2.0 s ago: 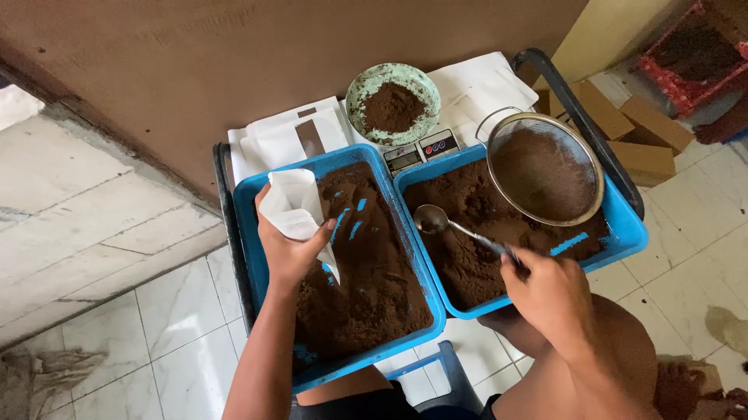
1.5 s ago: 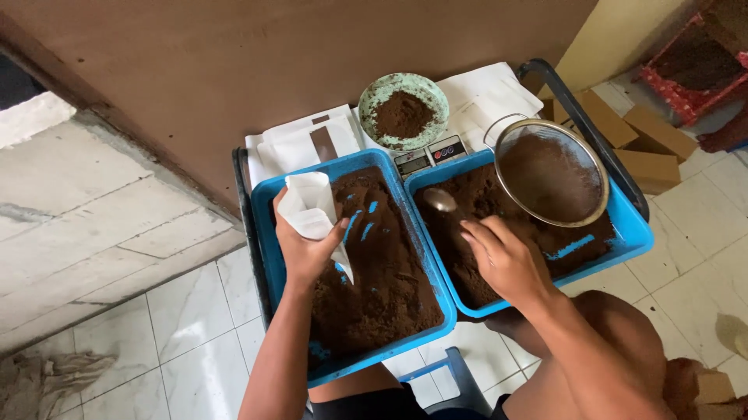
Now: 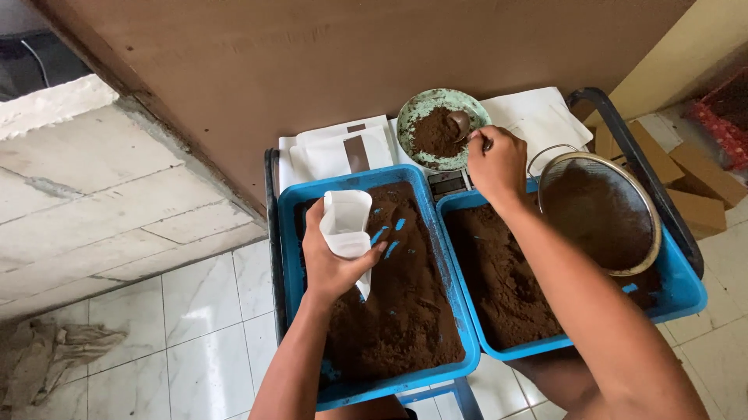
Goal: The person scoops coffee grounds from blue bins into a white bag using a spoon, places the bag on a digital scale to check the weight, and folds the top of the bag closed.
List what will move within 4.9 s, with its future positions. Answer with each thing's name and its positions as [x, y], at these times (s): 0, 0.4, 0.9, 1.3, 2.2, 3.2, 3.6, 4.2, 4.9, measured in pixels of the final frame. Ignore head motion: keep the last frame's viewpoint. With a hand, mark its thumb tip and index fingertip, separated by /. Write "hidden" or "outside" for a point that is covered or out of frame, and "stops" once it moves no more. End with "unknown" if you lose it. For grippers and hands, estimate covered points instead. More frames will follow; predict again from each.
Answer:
white paper pouch bag: [348, 233] [355, 233] [359, 215] [368, 218] [347, 211] [342, 211] [357, 214] [351, 216] [332, 213]
metal spoon: [471, 131] [476, 134] [488, 151] [427, 194] [478, 133] [481, 135] [485, 137] [390, 223] [487, 134]
left hand: [383, 248]/[326, 197] [385, 246]/[330, 199] [388, 224]/[342, 179] [392, 227]/[347, 180] [377, 213]/[310, 184] [373, 216]/[306, 187] [394, 221]/[333, 186] [382, 215]/[316, 183] [366, 214]/[288, 190]
right hand: [476, 136]/[469, 146] [505, 126]/[495, 129] [521, 145]/[502, 147] [461, 201]/[449, 199] [510, 149]/[494, 149] [505, 130]/[493, 131] [523, 133]/[508, 133] [413, 262]/[403, 258] [516, 151]/[504, 151]

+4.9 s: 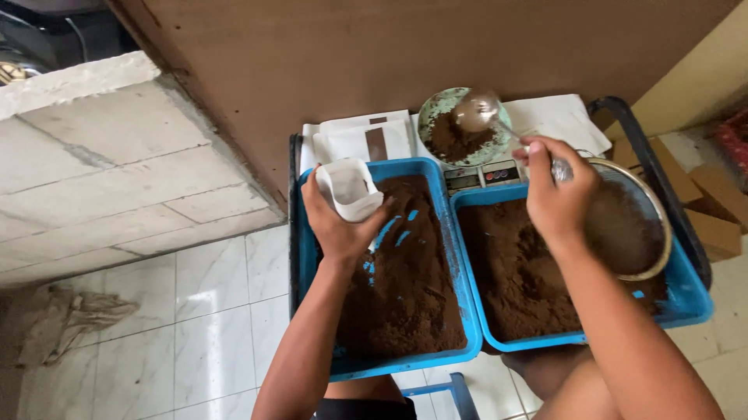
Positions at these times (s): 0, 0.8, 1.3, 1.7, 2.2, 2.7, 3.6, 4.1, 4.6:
white paper pouch bag: [351, 194] [349, 195] [350, 195] [351, 195] [350, 196] [350, 195] [370, 198] [370, 201] [364, 201]
metal spoon: [505, 128] [489, 125] [491, 116] [477, 120] [487, 140] [488, 150] [492, 132] [429, 188] [412, 182]
left hand: [382, 198]/[311, 168] [378, 200]/[309, 168] [378, 201]/[311, 167] [376, 203]/[314, 167] [380, 202]/[313, 169] [377, 203]/[313, 169] [396, 206]/[336, 167] [400, 206]/[336, 170] [394, 209]/[325, 175]
right hand: [532, 146]/[520, 146] [496, 138]/[495, 137] [499, 132]/[496, 125] [483, 132]/[477, 127] [504, 148]/[495, 150] [492, 151]/[486, 157] [518, 124]/[507, 132] [460, 209]/[454, 206] [454, 232]/[441, 227]

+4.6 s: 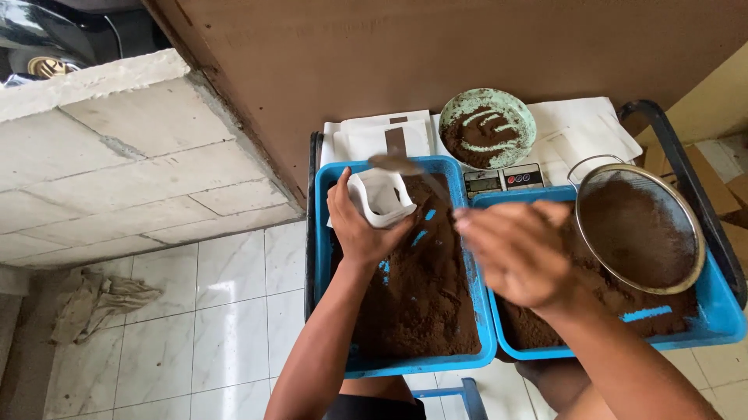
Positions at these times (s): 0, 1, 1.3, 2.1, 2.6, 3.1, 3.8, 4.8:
metal spoon: [430, 183] [539, 129] [530, 122] [504, 119] [481, 132] [516, 139] [503, 147] [508, 131]
right hand: [472, 235]/[459, 230] [559, 141]/[551, 137] [544, 133]/[537, 127] [522, 129]/[508, 118] [500, 147]/[485, 140] [543, 144]/[526, 140] [508, 147]/[502, 151] [546, 120]/[537, 130]

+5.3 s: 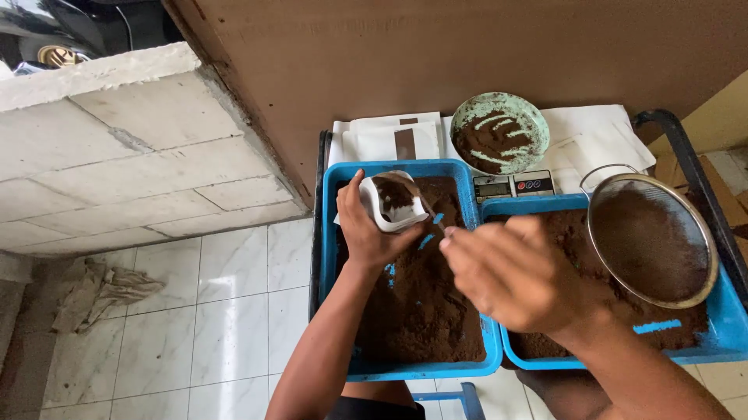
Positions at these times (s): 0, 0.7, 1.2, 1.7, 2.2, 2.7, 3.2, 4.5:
white paper pouch bag: [392, 204] [387, 201] [387, 206] [389, 208] [390, 207] [398, 205] [413, 215] [436, 231]
metal spoon: [427, 209] [557, 128] [597, 142] [625, 151] [586, 72] [642, 116] [636, 160] [650, 177]
mint green bowl: [499, 134] [499, 134] [499, 134] [500, 137] [530, 85] [553, 129] [557, 156] [566, 160]
left hand: [423, 220]/[360, 177] [413, 213]/[351, 173] [413, 217]/[349, 177] [415, 220]/[354, 178] [426, 222]/[358, 179] [429, 221]/[369, 173] [440, 228]/[389, 168] [462, 255]/[420, 177]
right hand: [456, 268]/[447, 249] [602, 126]/[579, 132] [562, 85]/[562, 92] [545, 131]/[552, 132] [595, 81]/[594, 70] [640, 117]/[640, 104] [638, 166]/[640, 155] [652, 173]/[657, 160]

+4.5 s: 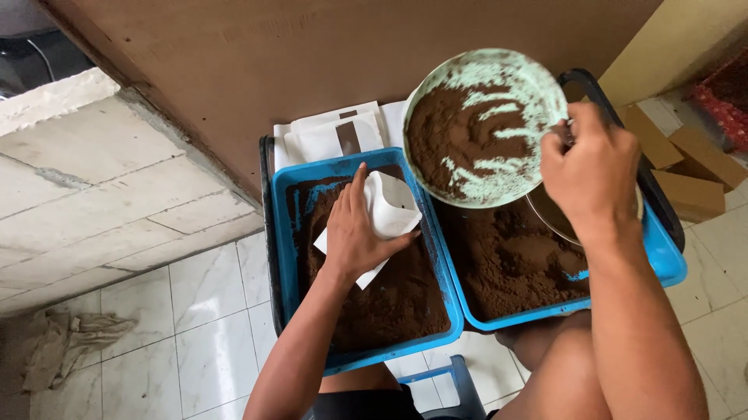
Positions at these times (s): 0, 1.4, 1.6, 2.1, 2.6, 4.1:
white paper pouch bag: [386, 216] [319, 201] [326, 201] [371, 214] [375, 208] [374, 204]
metal spoon: [563, 132] [494, 216] [494, 216] [514, 168] [544, 98] [577, 109]
mint green bowl: [485, 128] [445, 224] [448, 225] [471, 170] [461, 107] [487, 112]
left hand: [414, 234]/[360, 167] [358, 200]/[278, 162] [367, 208]/[294, 163] [400, 230]/[350, 181] [405, 222]/[344, 163] [411, 228]/[345, 165]
right hand: [564, 129]/[566, 115] [500, 227]/[510, 223] [505, 228]/[511, 221] [533, 172]/[538, 168] [543, 105]/[549, 69] [569, 112]/[574, 93]

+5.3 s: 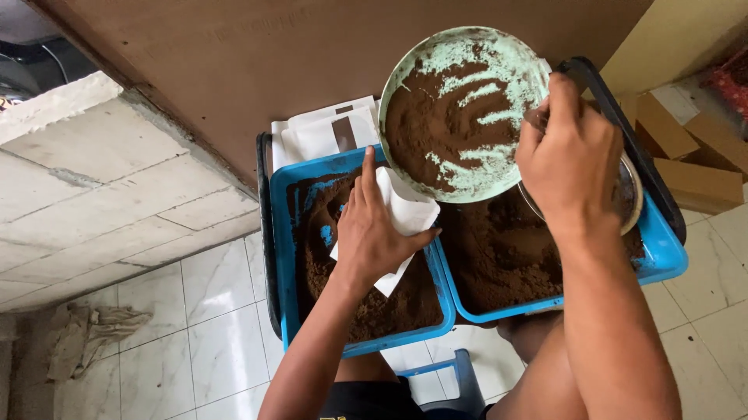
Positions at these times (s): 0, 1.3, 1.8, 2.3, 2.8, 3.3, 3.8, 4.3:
white paper pouch bag: [403, 218] [352, 226] [371, 230] [385, 228] [399, 225] [410, 221] stops
metal spoon: [536, 118] [515, 140] [514, 139] [514, 140] [510, 138] [499, 145] [496, 146] [484, 154]
mint green bowl: [465, 114] [453, 136] [455, 132] [455, 130] [446, 118] [437, 114] [434, 117] [422, 124]
left hand: [439, 232]/[365, 149] [388, 233]/[292, 174] [404, 240]/[317, 172] [419, 247]/[340, 176] [432, 242]/[349, 175] [443, 223]/[353, 170] [445, 225]/[358, 168] [440, 227]/[355, 158]
right hand: [543, 110]/[549, 84] [517, 146]/[523, 125] [519, 147]/[524, 129] [526, 136]/[529, 120] [524, 128]/[525, 112] [518, 130]/[521, 111] [516, 129]/[516, 113] [501, 136]/[503, 124]

